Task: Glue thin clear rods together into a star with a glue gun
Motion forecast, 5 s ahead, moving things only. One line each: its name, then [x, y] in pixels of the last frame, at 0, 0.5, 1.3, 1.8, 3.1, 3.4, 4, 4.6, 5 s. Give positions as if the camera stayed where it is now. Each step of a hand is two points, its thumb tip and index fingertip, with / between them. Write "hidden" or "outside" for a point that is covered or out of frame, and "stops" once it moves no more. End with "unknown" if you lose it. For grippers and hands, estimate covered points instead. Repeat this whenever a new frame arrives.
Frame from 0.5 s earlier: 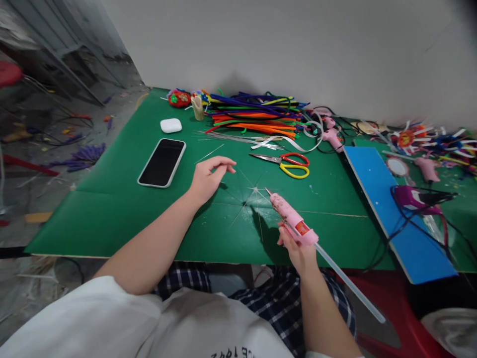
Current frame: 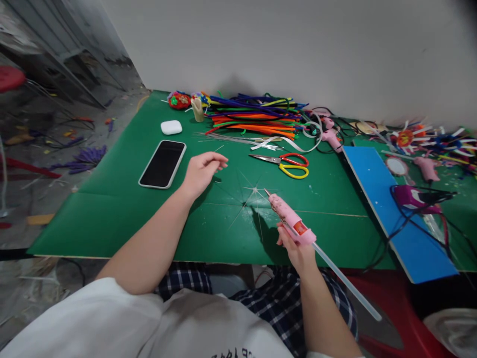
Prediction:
pink hot glue gun with red label: [292, 220] [319, 216] [291, 223] [282, 224] stops
left hand: [219, 162]/[228, 161] [237, 183]/[240, 183] [237, 187]/[246, 190] [250, 201]/[250, 202] stops
right hand: [279, 227]/[278, 225] [300, 222]/[297, 221] [276, 231]/[276, 229] [271, 232]/[270, 225] [271, 229]/[273, 230] stops

